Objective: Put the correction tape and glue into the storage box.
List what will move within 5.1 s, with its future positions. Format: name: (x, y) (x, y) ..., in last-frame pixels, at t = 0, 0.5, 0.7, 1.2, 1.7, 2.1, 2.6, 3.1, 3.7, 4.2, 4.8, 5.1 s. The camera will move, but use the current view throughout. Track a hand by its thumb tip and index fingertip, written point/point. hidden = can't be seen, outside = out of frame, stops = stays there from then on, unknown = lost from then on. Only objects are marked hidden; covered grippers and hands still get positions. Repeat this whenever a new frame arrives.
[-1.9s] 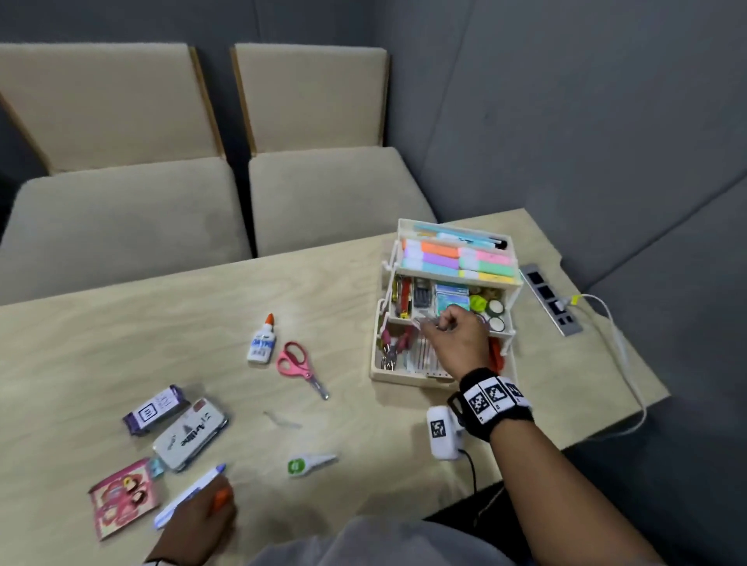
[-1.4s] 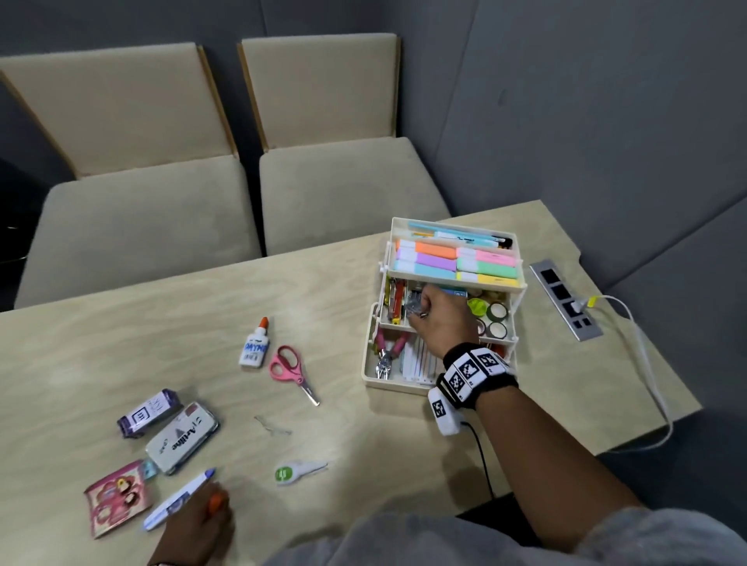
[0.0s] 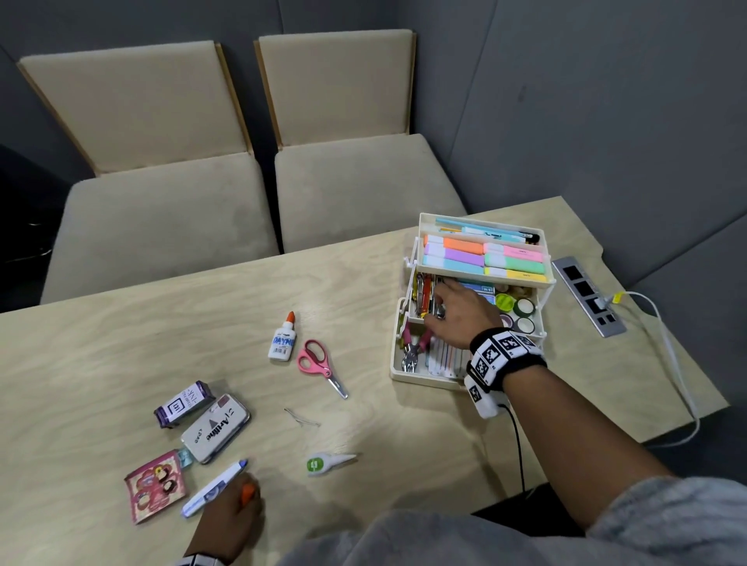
orange and white glue stick: (247, 495) (248, 494) (247, 494) (246, 494) (244, 494) (246, 494) (274, 443) (315, 429) (432, 355) (517, 318) (440, 350) (435, 356)
black-capped marker: hidden hidden hidden hidden hidden hidden (471, 233) (443, 226) stops
left hand: (254, 504)/(254, 498) (258, 503)/(255, 501) (254, 505)/(254, 505) (254, 497)/(251, 507) (256, 501)/(254, 502) (255, 506)/(255, 504) (285, 448)/(286, 450) (321, 444)/(335, 431) (426, 363)/(421, 350) (389, 413)/(394, 394) (354, 439)/(358, 423) (262, 489)/(268, 473)
right hand: (428, 317)/(436, 304) (428, 329)/(444, 309) (430, 332)/(442, 308) (430, 331)/(447, 335) (428, 332)/(437, 314) (426, 330)/(435, 310) (476, 262)/(456, 233) (444, 228)/(435, 205) (445, 361)/(439, 347) (517, 333)/(537, 341) (441, 359)/(451, 357) (441, 354)/(446, 359)

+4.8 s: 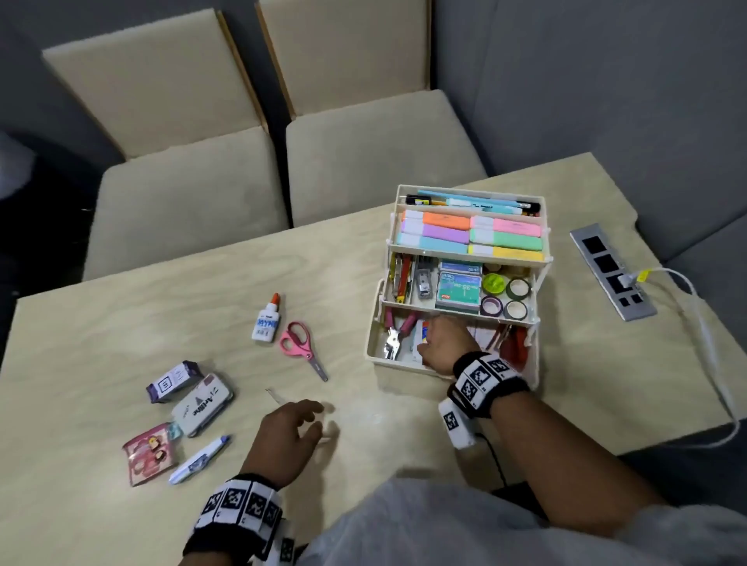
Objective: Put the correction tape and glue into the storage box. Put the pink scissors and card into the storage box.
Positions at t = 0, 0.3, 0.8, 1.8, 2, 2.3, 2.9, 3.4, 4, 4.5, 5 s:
green and white correction tape: (302, 445) (302, 445) (304, 444) (452, 339) (449, 335) stops
blue and white correction pen: (200, 459) (200, 459) (209, 454) (371, 347) (423, 333) stops
left hand: (317, 426)/(323, 410) (228, 469)/(236, 454) (187, 483)/(189, 471) (355, 363)/(361, 363) (415, 344)/(421, 329) (432, 341)/(430, 331) (361, 366)/(373, 360) (251, 470)/(252, 444) unknown
right hand: (421, 345)/(432, 343) (423, 339)/(425, 345) (305, 450)/(310, 428) (455, 347)/(458, 359) (451, 341)/(455, 340) (447, 343)/(449, 347) (400, 350)/(408, 356) (286, 413)/(293, 397) unknown

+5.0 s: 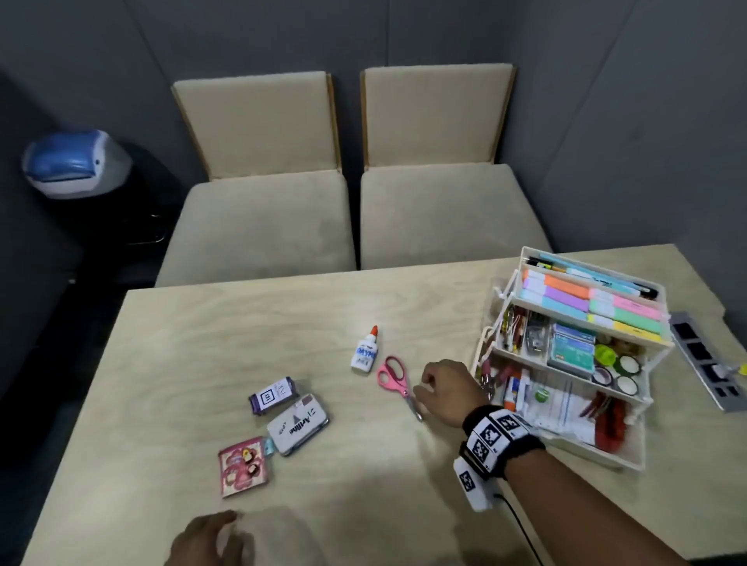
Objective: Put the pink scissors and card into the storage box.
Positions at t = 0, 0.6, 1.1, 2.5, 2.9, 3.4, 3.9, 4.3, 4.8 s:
pink scissors: (398, 384) (391, 406) (412, 421) (616, 426) (620, 429) (603, 404) hidden hidden hidden
pink picture card: (243, 466) (248, 463) (253, 443) hidden hidden hidden (550, 389) stops

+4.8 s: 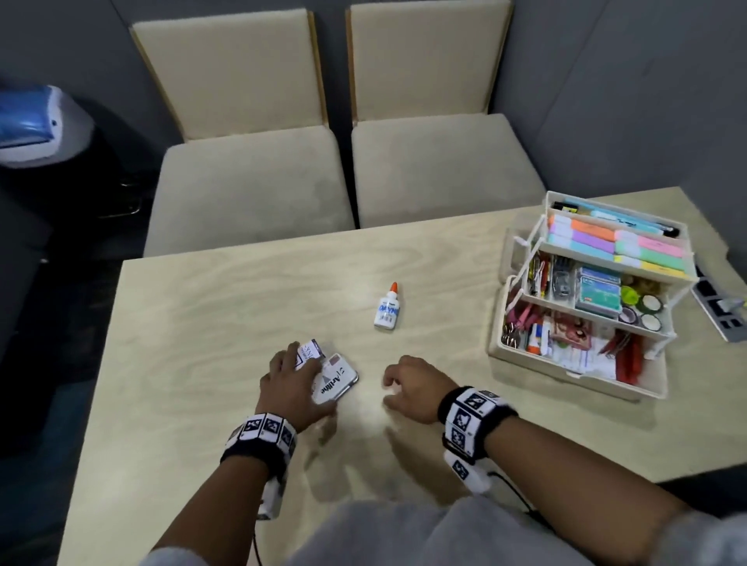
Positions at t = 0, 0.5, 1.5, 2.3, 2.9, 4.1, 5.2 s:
Artline stamp pad tin: (333, 379) (327, 392) (603, 353) (606, 347) (601, 349) (600, 340) (573, 336)
small purple and white box: (307, 352) (254, 377) (459, 364) (579, 352) (583, 359) (579, 360) (572, 361)
left hand: (335, 407)/(321, 367) (256, 393)/(258, 363) (473, 361)/(483, 346) (576, 352)/(587, 349) (594, 367)/(591, 365) (568, 353)/(575, 349) (569, 357)/(578, 350)
right hand: (384, 397)/(387, 385) (349, 389)/(328, 366) (624, 361)/(614, 359) (631, 366)/(630, 346) (626, 373)/(623, 354) (623, 356)/(622, 348) (590, 349)/(583, 330)

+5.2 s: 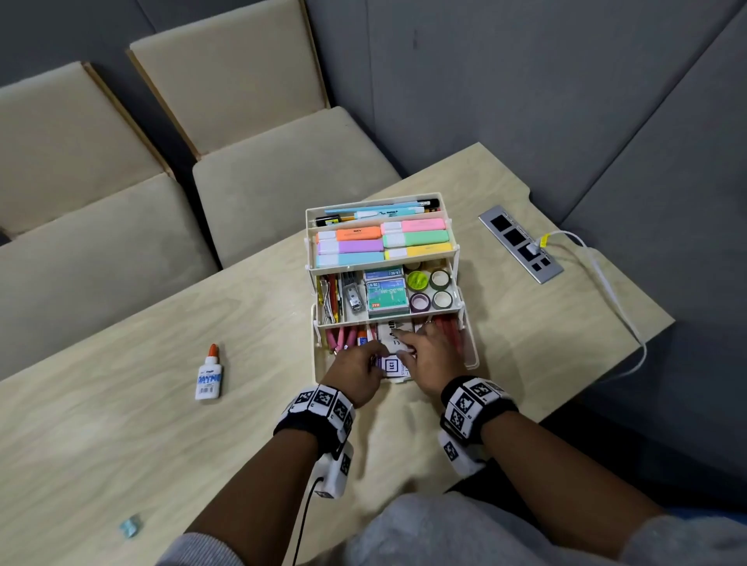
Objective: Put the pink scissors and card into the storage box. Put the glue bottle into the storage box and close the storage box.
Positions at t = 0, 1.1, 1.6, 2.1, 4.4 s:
left hand: (377, 368)/(388, 357) (138, 525)/(133, 497) unknown
right hand: (401, 350)/(395, 330) (250, 440)/(256, 429) unknown

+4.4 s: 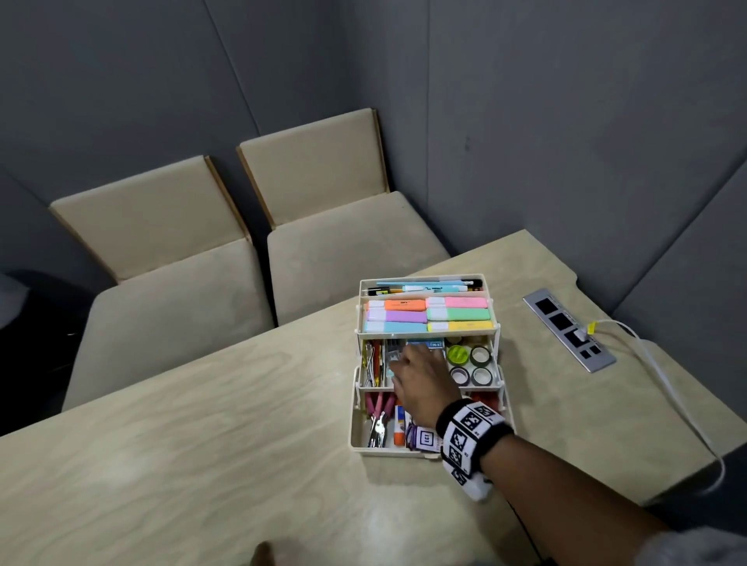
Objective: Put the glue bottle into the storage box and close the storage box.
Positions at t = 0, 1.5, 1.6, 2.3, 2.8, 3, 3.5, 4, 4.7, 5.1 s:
white tiered storage box: (430, 364) (430, 364) (430, 364) (430, 364) (430, 364) (430, 364) (426, 367) (422, 393) (423, 422) (427, 437)

